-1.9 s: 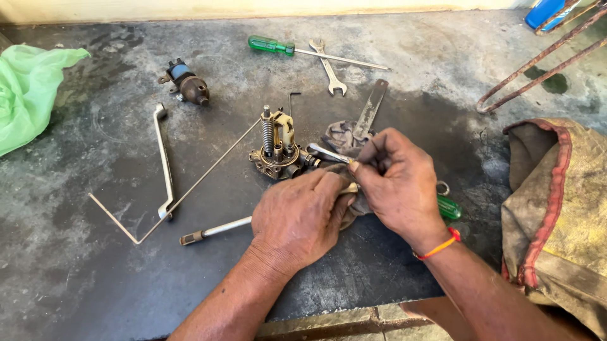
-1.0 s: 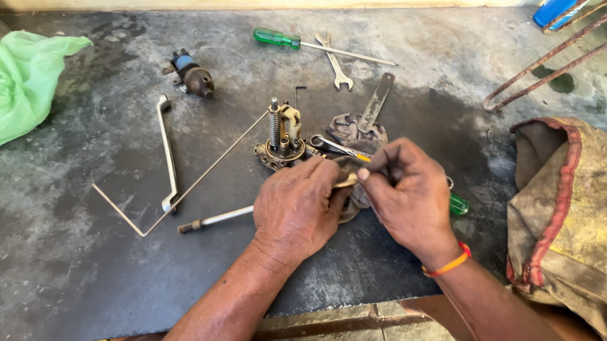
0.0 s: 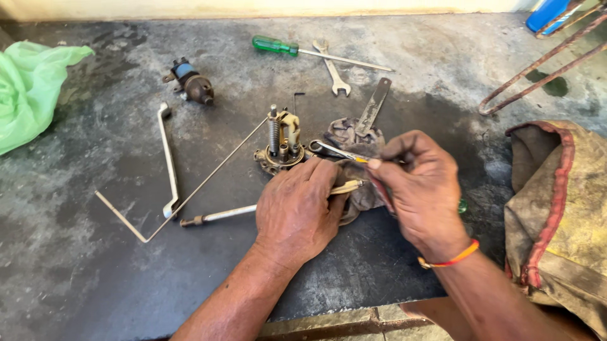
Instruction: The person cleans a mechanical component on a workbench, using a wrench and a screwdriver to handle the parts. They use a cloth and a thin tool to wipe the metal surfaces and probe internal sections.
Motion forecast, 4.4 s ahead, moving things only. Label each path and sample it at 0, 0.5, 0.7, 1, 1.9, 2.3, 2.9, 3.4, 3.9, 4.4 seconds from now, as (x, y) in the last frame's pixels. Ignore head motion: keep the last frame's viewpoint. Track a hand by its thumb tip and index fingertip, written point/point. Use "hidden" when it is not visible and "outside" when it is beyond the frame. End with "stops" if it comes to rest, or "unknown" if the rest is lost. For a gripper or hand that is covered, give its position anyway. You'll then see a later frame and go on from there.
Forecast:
metal pipe with end fittings: (247, 209) (249, 209) (252, 210) (249, 209) (251, 204) (250, 206) (252, 202) (252, 202) (254, 200) (258, 196)
folded reddish sandpaper: (381, 192) (375, 208) (378, 207) (382, 205) (386, 201) (388, 200) (375, 211) (388, 201) (389, 199) (384, 208)
left hand: (346, 195)/(335, 181) (348, 199)/(342, 185) (354, 200)/(351, 181) (350, 197)/(346, 180) (348, 201)/(346, 186) (349, 201)/(344, 182) (351, 202)/(344, 186) (350, 199)/(347, 185) (346, 207)/(346, 169) (356, 202)/(349, 183)
right hand: (371, 162)/(384, 158) (366, 176)/(374, 176) (359, 164)/(365, 161) (369, 171)/(381, 168) (358, 168)/(363, 163) (378, 167)/(389, 162) (365, 179)/(373, 175) (372, 169)/(379, 163) (373, 165)/(382, 158) (375, 176)/(380, 174)

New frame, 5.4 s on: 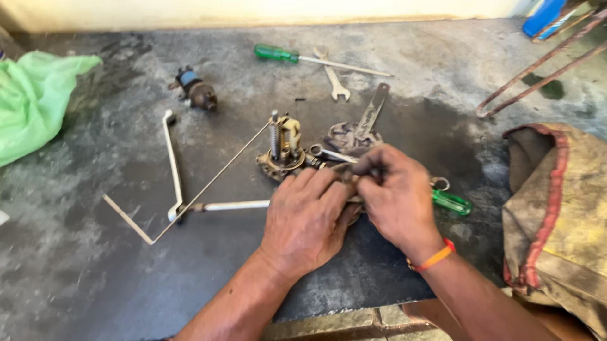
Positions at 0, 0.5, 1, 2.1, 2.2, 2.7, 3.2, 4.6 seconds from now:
metal pipe with end fittings: (258, 204) (255, 202) (253, 202) (248, 207) (250, 206) (261, 198) (285, 204) (254, 201)
folded reddish sandpaper: (395, 203) (403, 199) hidden (393, 194) (399, 192) (399, 207) (416, 203) (386, 213)
left hand: (355, 211)/(350, 188) (352, 204)/(348, 182) (346, 205)/(342, 186) (351, 200)/(347, 180) (358, 201)/(350, 182) (375, 193)/(363, 177) (417, 187)/(405, 158) (374, 179)/(363, 175)
right hand: (358, 175)/(354, 170) (394, 171)/(405, 164) (363, 185)/(361, 182) (387, 169)/(396, 159) (395, 166)/(399, 151) (406, 177)/(399, 165) (411, 163)/(416, 154) (383, 165)/(392, 154)

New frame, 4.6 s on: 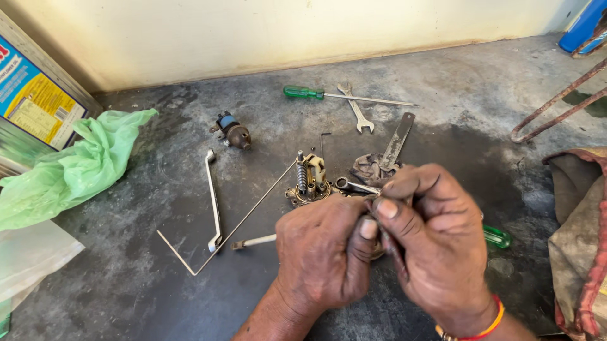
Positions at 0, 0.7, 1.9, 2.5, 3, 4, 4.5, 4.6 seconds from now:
metal pipe with end fittings: (268, 239) (240, 233) (257, 244) (256, 248) (258, 247) (258, 245) (247, 253) (246, 253)
folded reddish sandpaper: (393, 249) (390, 212) (382, 217) (410, 220) (433, 223) stops
green-handled screwdriver with yellow-sleeved shaft: (487, 233) (487, 233) (487, 233) (487, 233) (420, 159) (441, 171) stops
flat steel saw blade: (397, 141) (397, 141) (397, 141) (397, 141) (397, 141) (399, 117) (411, 166) (412, 176)
dirty grey rag: (376, 248) (376, 248) (376, 248) (379, 194) (413, 190) stops
left hand: (378, 217)/(369, 212) (353, 225)/(341, 204) (348, 225)/(339, 219) (346, 223)/(338, 215) (348, 228)/(339, 222) (348, 248)/(341, 234) (337, 252)/(329, 242) (340, 252)/(327, 243)
right hand: (389, 201)/(397, 191) (393, 193)/(386, 169) (374, 215)/(371, 202) (370, 241)/(364, 227) (424, 172)/(427, 166) (415, 121)/(417, 113) (385, 213)/(386, 202) (376, 210)/(381, 195)

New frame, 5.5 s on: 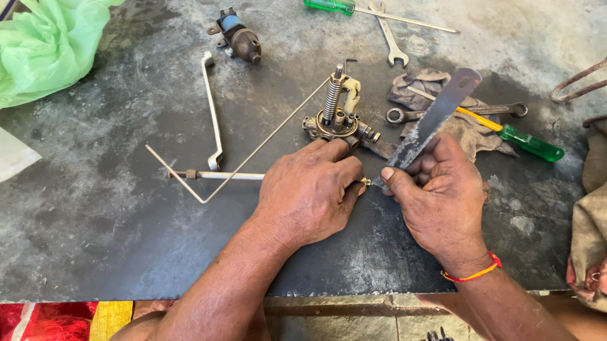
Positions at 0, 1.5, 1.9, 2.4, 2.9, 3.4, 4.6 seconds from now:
metal pipe with end fittings: (254, 177) (271, 188) (280, 193) (285, 195) (287, 193) (284, 197) (292, 189)
flat steel saw blade: (429, 125) (436, 187) (428, 207) (437, 194) (457, 198) (447, 199) (457, 186)
left hand: (360, 191)/(348, 181) (381, 199)/(369, 189) (391, 202)/(373, 195) (395, 200)/(378, 193) (396, 197)/(378, 193) (394, 197)/(379, 192) (390, 203)/(388, 187)
right hand: (387, 170)/(401, 145) (420, 219)/(433, 161) (417, 245)/(417, 186) (420, 243)/(418, 188) (429, 241)/(429, 185) (421, 240)/(420, 184) (426, 232)/(425, 173)

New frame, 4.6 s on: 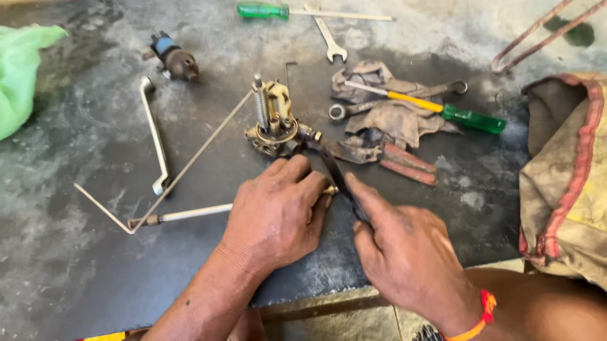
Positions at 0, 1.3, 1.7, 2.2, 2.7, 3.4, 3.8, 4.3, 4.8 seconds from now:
metal pipe with end fittings: (225, 207) (217, 214) (218, 210) (217, 210) (219, 211) (213, 211) (211, 214) (212, 212) (217, 212)
left hand: (326, 203)/(321, 189) (323, 197)/(310, 193) (324, 194)/(310, 191) (324, 192)/(313, 186) (329, 197)/(313, 184) (317, 194)/(309, 185) (318, 194)/(307, 187) (318, 196)/(303, 190) (314, 196)/(302, 193)
right hand: (363, 226)/(354, 169) (360, 233)/(353, 179) (366, 240)/(358, 186) (358, 239)/(352, 184) (360, 228)/(351, 174) (354, 229)/(350, 173) (350, 229)/(343, 173) (357, 221)/(352, 169) (354, 224)/(344, 170)

